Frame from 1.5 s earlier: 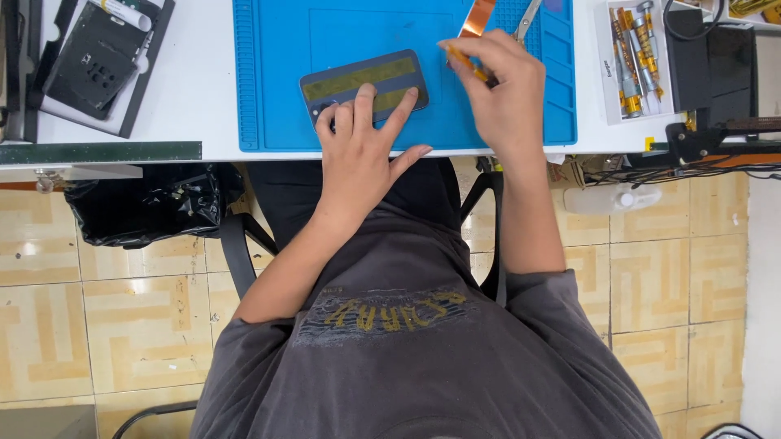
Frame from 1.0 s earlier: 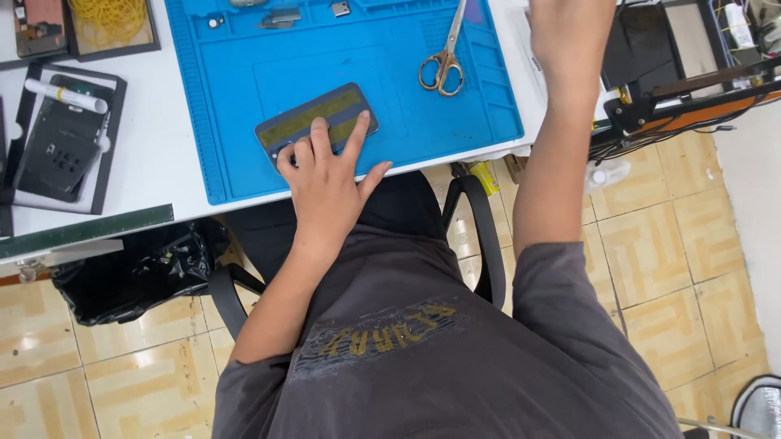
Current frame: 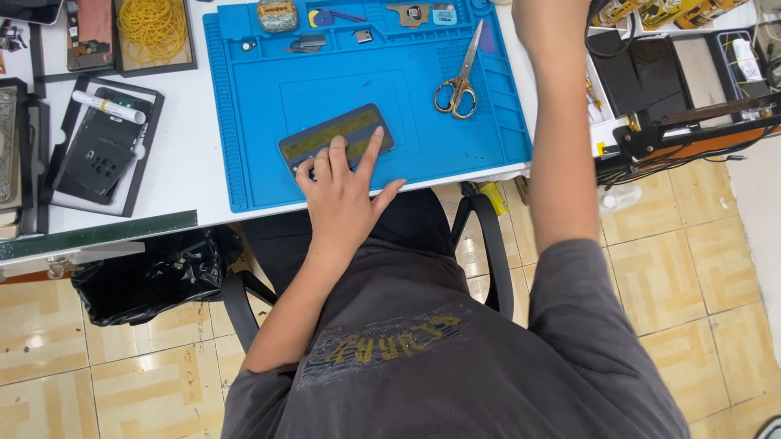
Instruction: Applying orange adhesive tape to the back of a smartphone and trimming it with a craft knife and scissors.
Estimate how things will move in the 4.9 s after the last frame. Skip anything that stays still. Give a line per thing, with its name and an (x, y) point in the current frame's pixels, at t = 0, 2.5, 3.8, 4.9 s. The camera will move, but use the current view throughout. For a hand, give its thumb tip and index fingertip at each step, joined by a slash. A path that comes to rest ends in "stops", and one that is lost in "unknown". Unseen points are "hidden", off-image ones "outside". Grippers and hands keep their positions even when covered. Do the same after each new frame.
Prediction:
craft knife with orange handle: hidden hidden (329, 174) (378, 174)
left hand: (402, 178)/(377, 133) (398, 180)/(369, 136) (306, 178)/(267, 135) (307, 180)/(320, 160)

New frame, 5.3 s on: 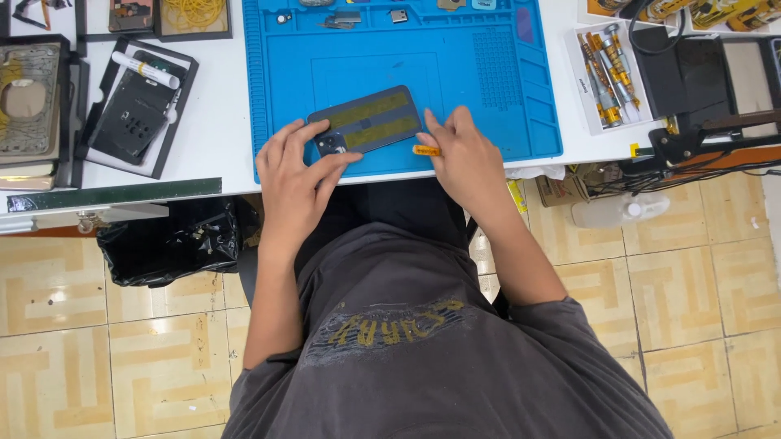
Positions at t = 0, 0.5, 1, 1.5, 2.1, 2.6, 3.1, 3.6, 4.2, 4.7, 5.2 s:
smartphone with taped back: (364, 124) (373, 132) (394, 107) (389, 110) (388, 110) (383, 109) stops
craft knife with orange handle: (428, 150) (597, 164) (551, 148) (480, 139) (480, 136) (481, 135) (456, 108) (412, 94) (406, 102) (399, 108) (397, 109)
left hand: (343, 162)/(358, 154) (357, 172)/(376, 107) (371, 106)/(419, 98) (406, 120)/(386, 73) (417, 113)/(388, 58) (432, 153)/(396, 95) (388, 119)/(380, 83) (367, 90)/(366, 62) (362, 81)/(365, 59) stops
right hand: (423, 139)/(420, 119) (648, 147)/(563, 142) (531, 134)/(531, 138) (466, 126)/(459, 128) (476, 118)/(456, 115) (479, 119)/(458, 115) (437, 94)/(427, 88) (391, 82)/(382, 66) (388, 86)/(377, 68) (383, 88)/(374, 69) (384, 90)/(374, 75)

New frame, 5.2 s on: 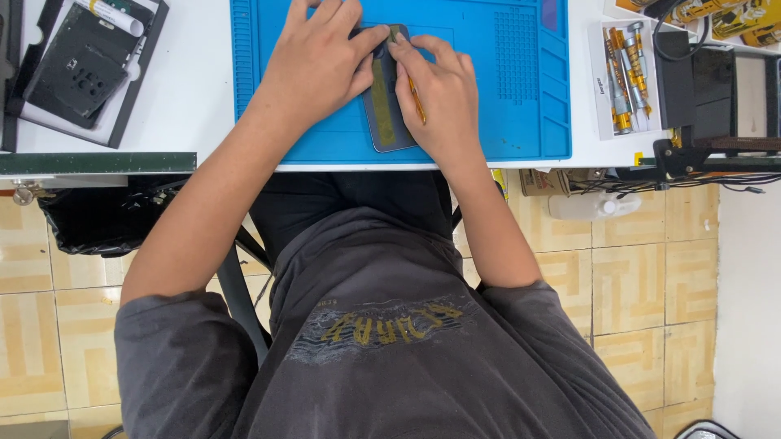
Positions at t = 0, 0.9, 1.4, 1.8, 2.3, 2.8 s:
smartphone with taped back: (388, 89) (396, 90) (396, 90) (398, 93) (400, 101) (400, 101)
left hand: (376, 45)/(379, 24) (386, 50)/(406, 25) (397, 62)/(417, 38) (401, 66)/(419, 42) (402, 66)/(420, 41) (406, 77)/(430, 53)
right hand: (402, 67)/(391, 47) (417, 85)/(408, 65) (431, 115)/(434, 95) (434, 138)/(436, 118) (500, 161)/(511, 136) unknown

